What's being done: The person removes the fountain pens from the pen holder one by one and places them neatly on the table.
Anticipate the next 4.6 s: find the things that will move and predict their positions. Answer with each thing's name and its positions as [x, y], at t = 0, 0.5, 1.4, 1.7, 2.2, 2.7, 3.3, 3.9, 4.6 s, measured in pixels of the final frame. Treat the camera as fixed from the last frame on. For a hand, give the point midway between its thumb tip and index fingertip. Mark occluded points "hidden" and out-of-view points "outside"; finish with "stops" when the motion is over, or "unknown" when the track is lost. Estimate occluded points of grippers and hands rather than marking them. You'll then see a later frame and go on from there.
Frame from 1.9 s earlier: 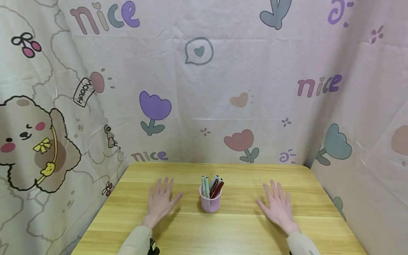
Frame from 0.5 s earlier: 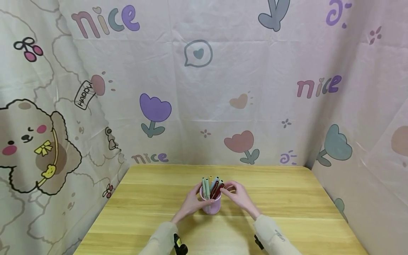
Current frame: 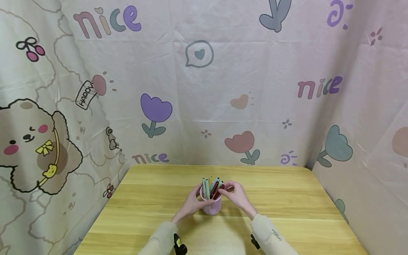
dark red fountain pen: [217, 194] [217, 194] [222, 190] [227, 186] [239, 184] [247, 194] [246, 208] [245, 218] [244, 218]
right hand: [217, 193] [217, 192] [226, 182] [231, 178] [244, 175] [245, 183] [243, 198] [240, 207] [238, 208]

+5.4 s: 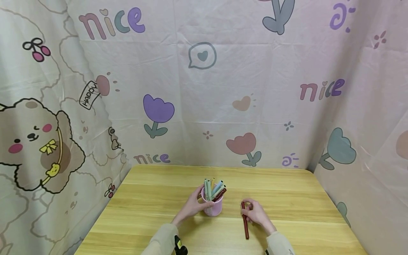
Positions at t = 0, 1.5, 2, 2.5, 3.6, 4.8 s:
dark red fountain pen: [219, 196] [219, 196] [219, 197] [220, 195] [232, 190] [251, 206]
right hand: [239, 209] [223, 197] [218, 195] [217, 195] [240, 183] [251, 198]

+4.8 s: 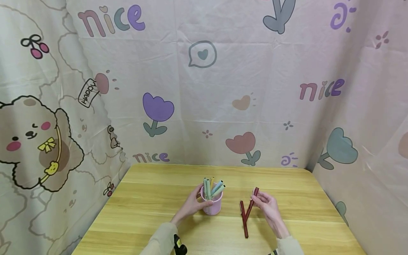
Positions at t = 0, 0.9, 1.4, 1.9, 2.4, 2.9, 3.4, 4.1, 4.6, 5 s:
dark red fountain pen: [251, 205] [251, 214] [250, 218] stops
right hand: [250, 197] [247, 205] [244, 209] stops

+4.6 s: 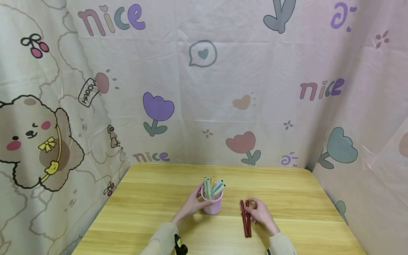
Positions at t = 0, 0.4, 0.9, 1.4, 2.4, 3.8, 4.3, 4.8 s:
pale green fountain pen: [218, 191] [218, 191] [218, 191] [218, 191] [218, 191] [219, 190] [222, 189] [229, 187]
right hand: [243, 208] [244, 207] [245, 206] [244, 203] [224, 191] [220, 188] [226, 186] [236, 184]

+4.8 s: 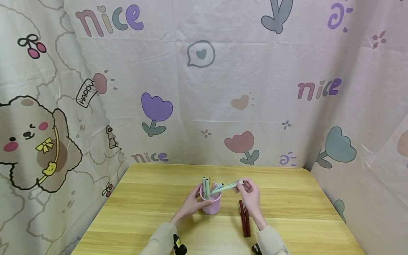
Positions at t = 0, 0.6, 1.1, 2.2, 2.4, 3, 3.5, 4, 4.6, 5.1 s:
pale green fountain pen: [228, 187] [242, 188] [250, 193] [254, 211] [253, 214] [254, 216] [254, 218] stops
right hand: [234, 184] [249, 183] [255, 183] [251, 198] [250, 201] [248, 205] stops

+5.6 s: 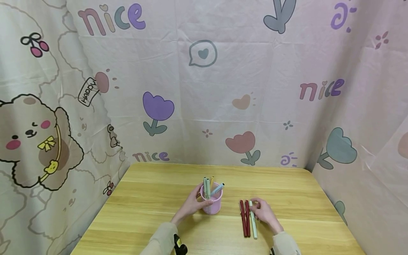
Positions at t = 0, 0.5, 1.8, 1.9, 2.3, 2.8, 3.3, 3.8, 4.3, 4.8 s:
right hand: [248, 207] [247, 207] [248, 203] [247, 203] [240, 197] [229, 191] [218, 187] [216, 190] [218, 189] [224, 186]

